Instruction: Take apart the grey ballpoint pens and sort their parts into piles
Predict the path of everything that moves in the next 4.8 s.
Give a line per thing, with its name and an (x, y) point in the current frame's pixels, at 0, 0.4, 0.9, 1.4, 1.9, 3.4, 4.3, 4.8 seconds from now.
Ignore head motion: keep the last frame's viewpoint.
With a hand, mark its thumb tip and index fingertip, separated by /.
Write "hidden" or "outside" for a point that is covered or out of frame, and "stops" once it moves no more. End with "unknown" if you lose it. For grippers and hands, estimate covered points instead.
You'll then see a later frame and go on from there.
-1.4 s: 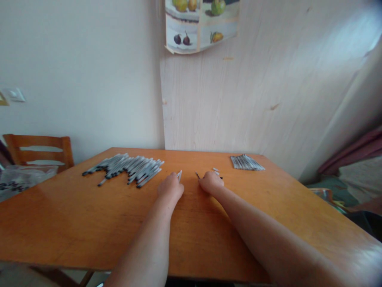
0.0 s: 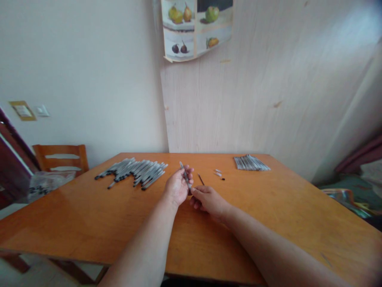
small black pen end plug: (190, 191) (197, 187) (199, 183) stops
left hand: (185, 170)/(187, 167) (192, 173)/(193, 170) (192, 171)/(191, 172) (192, 171)/(190, 173) stops
right hand: (191, 189)/(191, 198) (196, 186)/(196, 193) (198, 185)/(199, 193) (200, 186)/(200, 192) (199, 184)/(199, 191) (201, 181)/(200, 188) (199, 185)/(201, 186) (199, 185)/(202, 186)

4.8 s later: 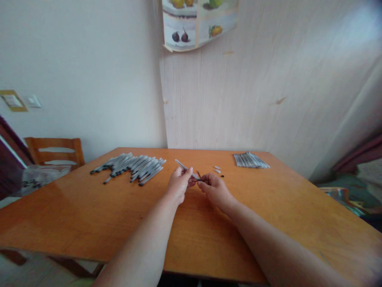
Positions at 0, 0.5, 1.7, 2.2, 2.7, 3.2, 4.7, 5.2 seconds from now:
grey ballpoint pen (barrel): (186, 170) (186, 170) (177, 171) (177, 170) (177, 171) (178, 171) (166, 169) (169, 169)
thin black ink refill: hidden hidden hidden hidden hidden hidden (196, 175) (206, 176)
small black pen end plug: (200, 180) (200, 180) (229, 171) (226, 177) (226, 177) (226, 177) hidden hidden
left hand: (194, 168)/(190, 172) (193, 167)/(189, 172) (182, 167)/(181, 170) (182, 167)/(180, 170) (183, 167)/(182, 171) (184, 168)/(183, 171) (169, 160)/(168, 165) (171, 162)/(171, 168)
right hand: (198, 182)/(200, 183) (199, 183)/(200, 183) (228, 172)/(228, 175) (226, 180)/(226, 180) (226, 180)/(226, 181) (226, 180)/(226, 181) (209, 182)/(209, 185) (214, 183)/(216, 185)

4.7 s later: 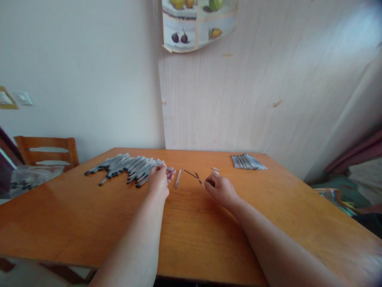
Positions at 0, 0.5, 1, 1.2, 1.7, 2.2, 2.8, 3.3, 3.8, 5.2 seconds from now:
grey ballpoint pen (barrel): (164, 170) (168, 170) (168, 171) (168, 171) (168, 171) (170, 173) (172, 175) (175, 175) stops
thin black ink refill: (195, 176) (204, 178) (201, 179) stops

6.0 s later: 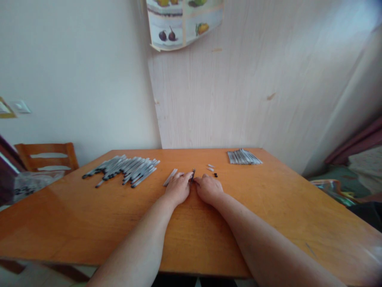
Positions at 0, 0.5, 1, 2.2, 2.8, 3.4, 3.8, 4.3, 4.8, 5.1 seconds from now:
grey ballpoint pen: hidden hidden hidden (148, 180) (155, 175) (193, 173) (195, 175) stops
left hand: (188, 182)/(194, 174) (187, 182)/(192, 174) (181, 177)/(183, 170) (154, 180)/(153, 177) (157, 176)/(155, 175) (192, 177)/(193, 182) (195, 179)/(196, 180) (196, 177)/(198, 178) (197, 177)/(199, 180) (198, 177)/(198, 182)
right hand: (197, 183)/(195, 182) (197, 182)/(196, 183) (198, 182)/(197, 184) (199, 184)/(200, 187) (200, 183)/(199, 183) (203, 167)/(201, 174) (203, 167)/(204, 174) (205, 165)/(206, 171) stops

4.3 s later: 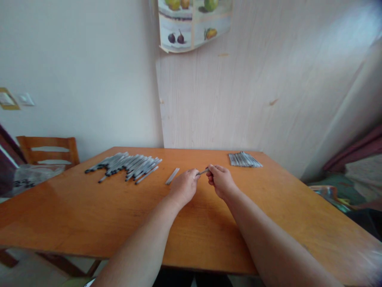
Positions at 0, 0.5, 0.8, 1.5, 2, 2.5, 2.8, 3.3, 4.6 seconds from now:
grey ballpoint pen: (201, 173) (201, 174) (201, 173) (200, 174) (199, 174) (189, 171) (183, 168) (185, 168) (182, 171)
clear pen cap: (210, 168) (210, 167) (209, 167) (209, 168) (208, 168) (220, 168) (225, 167) (221, 174) hidden
left hand: (199, 177)/(200, 178) (200, 176)/(201, 180) (200, 177)/(200, 181) (200, 177)/(198, 184) (200, 177)/(199, 183) (191, 171)/(191, 178) (186, 169)/(187, 174) (187, 170)/(188, 176) (183, 168)/(184, 165)
right hand: (208, 165)/(209, 171) (209, 164)/(209, 170) (208, 164)/(209, 170) (207, 165)/(208, 170) (206, 165)/(207, 170) (233, 161)/(234, 165) (227, 170)/(227, 171) (226, 174)/(224, 171) (202, 174)/(202, 179)

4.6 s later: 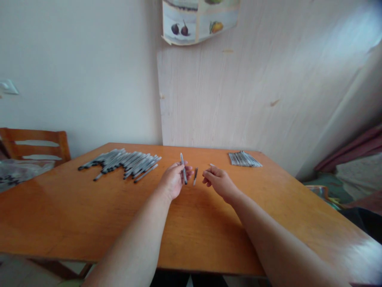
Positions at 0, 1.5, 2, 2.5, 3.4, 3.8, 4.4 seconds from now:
left hand: (185, 166)/(186, 163) (192, 167)/(190, 168) stops
right hand: (204, 172)/(205, 178) (196, 182)/(198, 185) (196, 179)/(195, 186) (196, 178)/(196, 186) (198, 177)/(199, 182) (198, 179)/(198, 180) (199, 180)/(199, 179)

